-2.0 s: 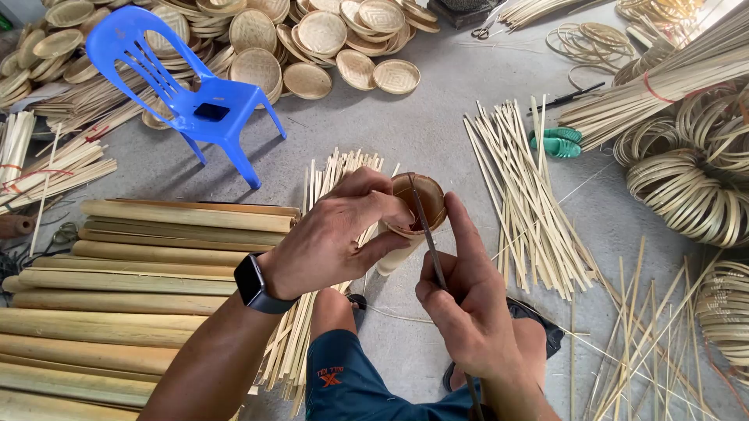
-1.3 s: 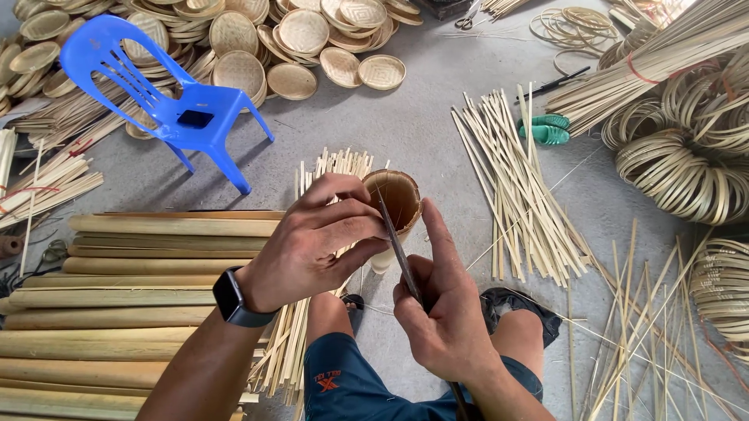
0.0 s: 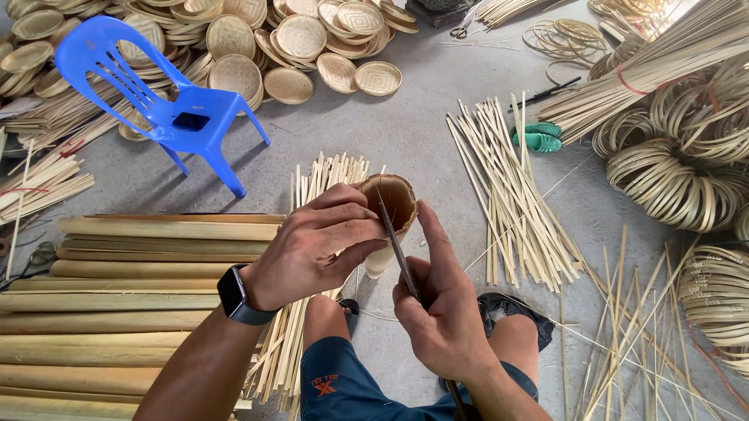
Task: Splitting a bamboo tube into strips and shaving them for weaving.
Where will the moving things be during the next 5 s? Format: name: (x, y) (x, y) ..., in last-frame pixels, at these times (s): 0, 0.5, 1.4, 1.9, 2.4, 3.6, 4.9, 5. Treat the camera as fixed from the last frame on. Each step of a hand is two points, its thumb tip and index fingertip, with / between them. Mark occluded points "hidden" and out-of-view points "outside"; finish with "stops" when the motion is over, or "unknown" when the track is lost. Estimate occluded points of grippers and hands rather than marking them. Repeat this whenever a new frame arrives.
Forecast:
long knife with black handle: (414, 292) (404, 296) (414, 297) (406, 287) (418, 290) (403, 306) (403, 334) (402, 338)
bamboo tube: (383, 222) (376, 213) (387, 222) (379, 205) (386, 213) (359, 208) (342, 202) (339, 200)
left hand: (384, 256)/(385, 236) (373, 235)/(372, 223) (386, 255)/(382, 237) (378, 227)/(376, 216) (392, 249)/(385, 231) (354, 227)/(365, 206) (370, 217)/(364, 203) (370, 218)/(361, 200)
right hand: (413, 305)/(425, 205) (396, 294)/(405, 233) (414, 309)/(426, 206) (398, 283)/(410, 222) (416, 302)/(429, 200) (405, 328)/(395, 235) (375, 292)/(384, 255) (372, 293)/(383, 253)

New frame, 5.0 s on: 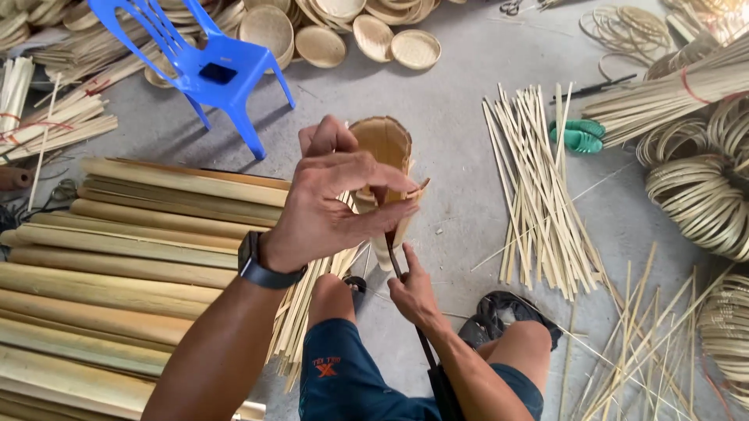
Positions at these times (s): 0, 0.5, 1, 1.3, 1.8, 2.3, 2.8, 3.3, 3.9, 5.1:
long knife with black handle: (419, 330) (419, 321) (408, 330) (412, 321) (429, 265) (479, 275) (484, 295) (499, 298) (419, 322) (396, 282)
bamboo tube: (384, 187) (357, 172) (225, 248) (304, 189) (368, 129) (421, 199) (428, 203) (444, 184) (393, 172) hidden
left hand: (415, 210)/(410, 190) (368, 200)/(359, 183) (137, 302)/(153, 280) (269, 236)/(269, 200) (380, 111)/(391, 78) (438, 229)/(434, 190) (442, 238)/(441, 213) (438, 223)/(444, 203) (426, 184)/(409, 158) unknown
right hand: (395, 280)/(410, 241) (392, 286)/(404, 266) (384, 290)/(392, 282) (390, 295)/(402, 281) (424, 278)/(412, 242) (468, 274)/(472, 181) (456, 286)/(472, 188) (468, 288)/(487, 177) (395, 270)/(409, 237) (390, 301)/(390, 312)

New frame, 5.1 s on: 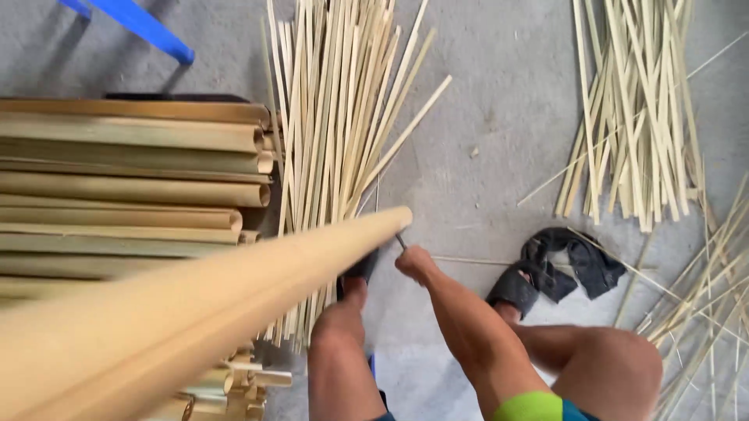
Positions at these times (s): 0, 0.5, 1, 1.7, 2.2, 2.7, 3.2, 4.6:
long knife with black handle: (401, 242) (418, 242) (446, 216) outside hidden hidden hidden hidden
bamboo tube: hidden hidden (326, 310) outside hidden hidden hidden hidden
right hand: (404, 255)/(408, 265) (426, 258)/(430, 254) (437, 256)/(444, 259) outside outside outside unknown

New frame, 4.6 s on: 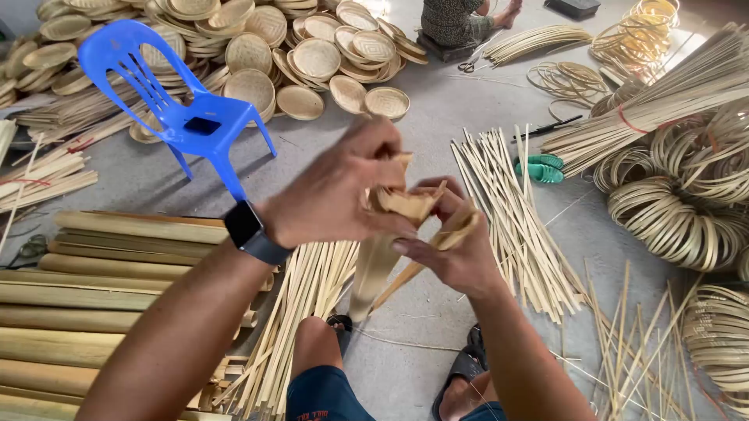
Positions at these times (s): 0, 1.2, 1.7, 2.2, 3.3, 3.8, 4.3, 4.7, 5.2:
bamboo tube: (380, 234) (359, 220) (298, 193) (361, 208) (374, 229) (394, 206) (395, 183) (385, 176) (352, 182)
wide curved bamboo slat: (435, 246) (489, 240) (548, 298) hidden (464, 297) stops
bunch of split bamboo strips: hidden hidden hidden hidden (474, 226) (435, 208) (482, 212) (446, 200) (521, 208)
left hand: (406, 231)/(394, 186) (381, 207)/(351, 193) (296, 187)/(283, 128) (370, 191)/(365, 167) (392, 213)/(388, 184) (412, 227)/(405, 218) (396, 191)/(393, 194) (363, 169)/(381, 197) (334, 176)/(359, 192)
right hand: (396, 246)/(410, 208) (483, 235)/(496, 228) (711, 330)/(681, 345) unknown

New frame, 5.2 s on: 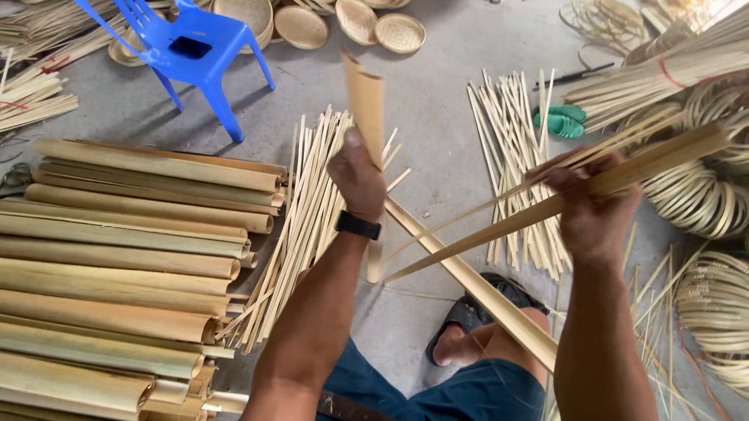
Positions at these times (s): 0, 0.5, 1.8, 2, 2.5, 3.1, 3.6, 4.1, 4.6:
bamboo tube: (369, 146) (414, 131) (331, 143) (415, 178) (418, 148) (334, 148) (206, 195) (276, 170) (363, 164)
bunch of split bamboo strips: (562, 193) (498, 197) (545, 210) (489, 200) (497, 188) (514, 185) (539, 192) (547, 206) (555, 213)
left hand: (348, 137)/(375, 158) (393, 143)/(394, 177) (328, 145)/(341, 153) (423, 211)/(408, 201) (401, 208)/(407, 203) (331, 129)/(340, 154) (170, 175)/(193, 196) (290, 182)/(306, 179) (364, 212)/(368, 209)
right hand: (561, 162)/(569, 164) (468, 176)/(472, 155) (532, 188)/(543, 190) (438, 219)/(438, 214) (441, 201)/(443, 178) (474, 167)/(470, 167) (526, 164)/(528, 161) (536, 179)/(535, 189) (526, 191)/(523, 181)

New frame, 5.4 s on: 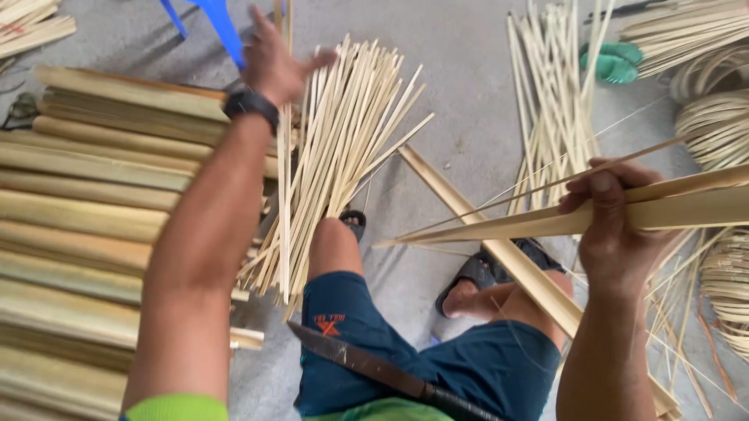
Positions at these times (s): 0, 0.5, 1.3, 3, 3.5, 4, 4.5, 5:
bunch of split bamboo strips: (585, 215) (546, 160) (520, 150) (473, 147) (502, 130) (578, 154) (611, 141) (622, 164)
thin bamboo strip: (538, 189) (497, 139) (240, 140) (400, 172) (397, 154) (328, 122) hidden hidden
narrow bamboo strip: hidden hidden hidden hidden (467, 181) (552, 188) (567, 175) (425, 119)
left hand: (341, 65)/(277, 12) (429, 208)/(429, 208) (318, 181)/(316, 181) (402, 206)/(406, 215) (406, 186)/(424, 183) (348, 171)/(361, 181) (467, 225)/(432, 148) (417, 156)/(423, 120)
right hand: (601, 174)/(597, 172) (481, 173)/(481, 165) (425, 207)/(421, 204) unknown

